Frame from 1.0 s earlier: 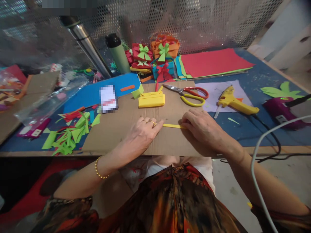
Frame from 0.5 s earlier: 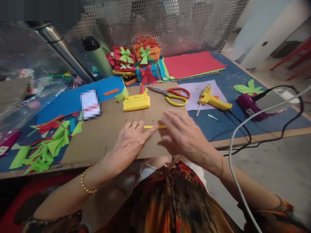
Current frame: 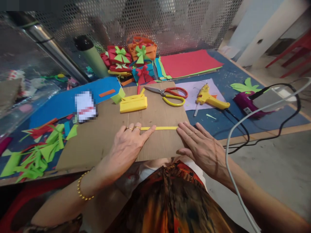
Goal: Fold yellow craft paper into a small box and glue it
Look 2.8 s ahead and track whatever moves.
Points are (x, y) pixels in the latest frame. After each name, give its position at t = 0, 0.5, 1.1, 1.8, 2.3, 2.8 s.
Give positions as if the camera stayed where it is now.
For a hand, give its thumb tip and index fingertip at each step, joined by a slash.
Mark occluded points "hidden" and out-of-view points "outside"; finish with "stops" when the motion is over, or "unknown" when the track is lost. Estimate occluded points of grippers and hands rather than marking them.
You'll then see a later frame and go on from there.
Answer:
left hand: (141, 135)/(153, 126) (140, 136)/(152, 126) (124, 140)/(133, 130) (150, 149)/(143, 124) (148, 157)/(136, 128) (150, 158)/(141, 129)
right hand: (179, 149)/(177, 130) (154, 156)/(155, 128) (157, 153)/(156, 131) (157, 153)/(155, 130) (157, 154)/(156, 131) (175, 152)/(172, 131)

